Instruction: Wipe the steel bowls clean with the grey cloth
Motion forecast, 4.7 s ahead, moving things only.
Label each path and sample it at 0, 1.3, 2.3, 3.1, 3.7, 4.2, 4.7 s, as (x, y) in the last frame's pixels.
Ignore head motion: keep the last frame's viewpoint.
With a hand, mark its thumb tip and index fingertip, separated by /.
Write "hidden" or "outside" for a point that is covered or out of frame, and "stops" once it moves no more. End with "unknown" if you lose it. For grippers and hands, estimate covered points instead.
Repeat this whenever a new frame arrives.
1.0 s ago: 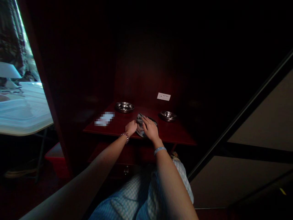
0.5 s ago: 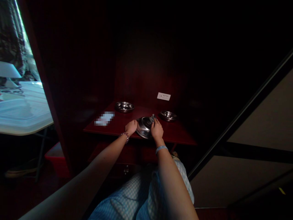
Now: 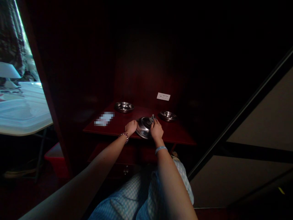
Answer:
grey cloth: (152, 120) (148, 120) (147, 120) (154, 120) (145, 121) (141, 123) (140, 122)
right hand: (153, 123)/(154, 118) (151, 123)/(150, 118) (150, 122)/(149, 118) (154, 123)/(155, 119) (148, 123)/(146, 118) (145, 123)/(141, 119) (145, 122)/(142, 120)

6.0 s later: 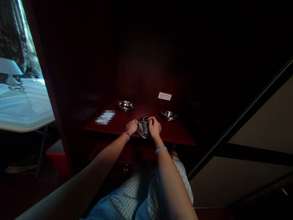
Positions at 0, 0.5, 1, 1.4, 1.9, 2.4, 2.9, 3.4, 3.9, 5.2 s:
right hand: (152, 119)/(148, 119) (146, 122)/(143, 122) (148, 128)/(142, 123) (147, 125)/(145, 118) (147, 122)/(145, 119) (152, 119)/(151, 120) (149, 123)/(150, 122) (145, 126)/(147, 124) (143, 126)/(144, 122) (143, 124)/(140, 118)

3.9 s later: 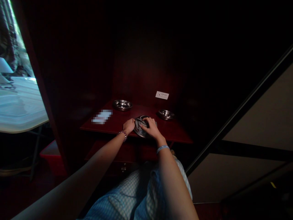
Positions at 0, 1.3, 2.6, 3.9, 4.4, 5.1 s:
grey cloth: (141, 124) (139, 122) (154, 119) (141, 120) (137, 126) (141, 129)
right hand: (141, 125)/(142, 121) (141, 123)/(138, 117) (155, 122)/(156, 121) (144, 123)/(142, 118) (142, 125)/(138, 124) (146, 126)/(143, 128)

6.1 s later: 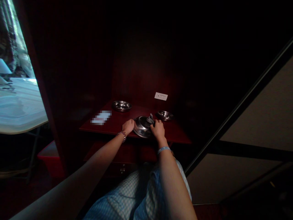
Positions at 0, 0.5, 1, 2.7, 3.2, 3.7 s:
grey cloth: (151, 120) (148, 121) (141, 121) (160, 118) (153, 121) (154, 121)
right hand: (152, 124)/(153, 121) (151, 124)/(151, 120) (143, 125)/(142, 119) (161, 119)/(159, 118) (152, 122)/(153, 120) (153, 122)/(153, 120)

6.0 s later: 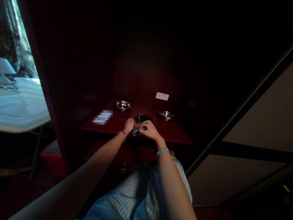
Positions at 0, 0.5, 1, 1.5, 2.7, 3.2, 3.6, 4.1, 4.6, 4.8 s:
grey cloth: (136, 127) (143, 133) (152, 131) (158, 125) (155, 127) (154, 124) (154, 122) (154, 121) (151, 120) (143, 119)
right hand: (140, 129)/(138, 131) (145, 129)/(144, 131) (152, 128)/(151, 129) (163, 121)/(163, 122) (158, 124)/(154, 124) unknown

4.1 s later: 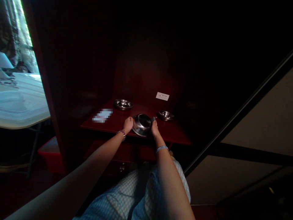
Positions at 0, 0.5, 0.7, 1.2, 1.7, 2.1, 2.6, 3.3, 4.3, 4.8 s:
steel bowl: (142, 125) (141, 123) (140, 123) (142, 126) (145, 128) (143, 129) (143, 128) (141, 123) (150, 116) (146, 119)
grey cloth: (153, 121) (151, 119) (143, 119) (134, 118) (138, 117) (146, 118) (152, 120) (137, 120) (159, 112) hidden
right hand: (154, 120)/(155, 119) (150, 121)/(152, 117) (143, 121)/(145, 115) (134, 124)/(133, 117) (140, 120)/(138, 115) (147, 120)/(149, 115) (152, 122)/(154, 118) (139, 129)/(138, 117) (157, 123)/(160, 111) unknown

